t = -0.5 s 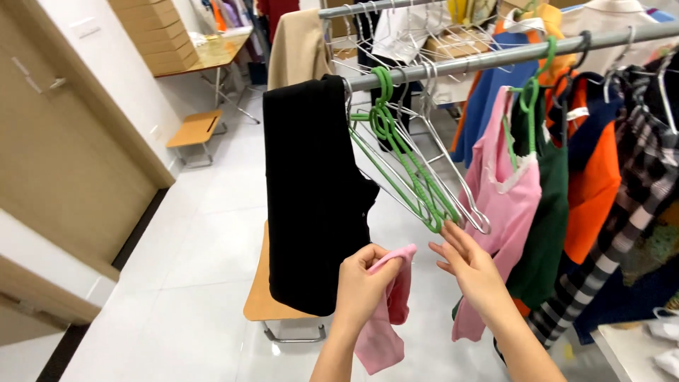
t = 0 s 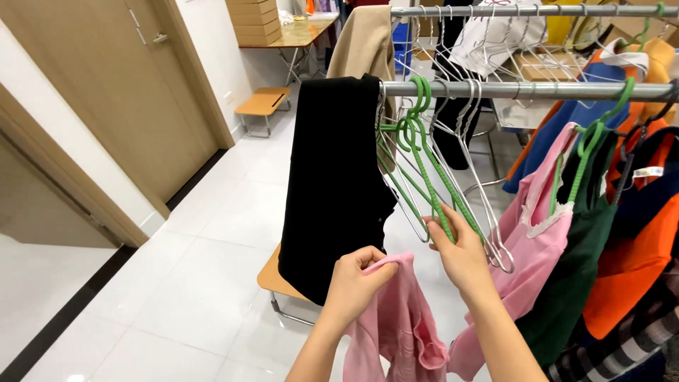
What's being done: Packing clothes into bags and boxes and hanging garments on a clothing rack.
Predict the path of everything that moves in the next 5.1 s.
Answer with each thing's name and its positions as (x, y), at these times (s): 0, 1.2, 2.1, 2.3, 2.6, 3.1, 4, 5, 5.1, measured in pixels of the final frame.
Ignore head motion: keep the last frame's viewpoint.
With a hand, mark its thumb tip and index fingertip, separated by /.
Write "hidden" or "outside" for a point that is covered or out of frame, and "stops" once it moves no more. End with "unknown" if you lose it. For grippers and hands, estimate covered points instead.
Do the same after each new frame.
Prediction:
pink embroidered top: (398, 318) outside outside outside outside outside outside outside outside
green plastic hanger: (428, 170) outside outside outside outside outside (535, 379) outside outside
left hand: (392, 267)/(386, 277) outside outside outside outside outside (484, 355)/(485, 357) (460, 370)/(453, 360) (472, 369)/(460, 355)
right hand: (431, 225)/(440, 205) outside outside outside outside outside outside outside outside/(618, 380)

